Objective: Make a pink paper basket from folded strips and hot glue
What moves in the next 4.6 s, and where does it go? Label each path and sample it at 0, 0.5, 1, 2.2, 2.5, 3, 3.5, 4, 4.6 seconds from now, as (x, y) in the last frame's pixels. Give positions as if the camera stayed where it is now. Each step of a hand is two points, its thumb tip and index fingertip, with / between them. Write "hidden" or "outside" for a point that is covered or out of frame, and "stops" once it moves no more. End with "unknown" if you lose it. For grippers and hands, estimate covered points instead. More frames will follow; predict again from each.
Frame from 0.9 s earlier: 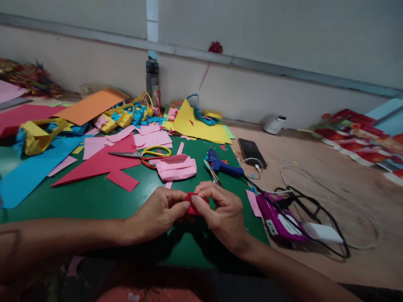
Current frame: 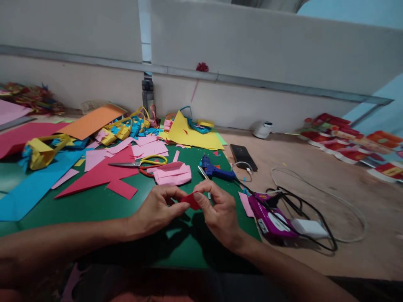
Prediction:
small red paper piece: (191, 201) (191, 199) (190, 197) (188, 203) (186, 204) (182, 209) (185, 191) (189, 192) (162, 190)
left hand: (190, 204)/(192, 204) (188, 194)/(187, 203) (189, 198)/(184, 200) (179, 196)/(175, 202) (185, 199)/(184, 199) (182, 206)/(178, 213) (174, 193)/(179, 196) (179, 189)/(182, 193) (163, 182)/(157, 196)
right hand: (195, 191)/(196, 199) (197, 190)/(196, 196) (197, 188)/(196, 194) (197, 191)/(198, 200) (193, 194)/(194, 204) (193, 203)/(189, 212) (197, 180)/(196, 198) (193, 191)/(200, 203) (175, 169)/(176, 177)

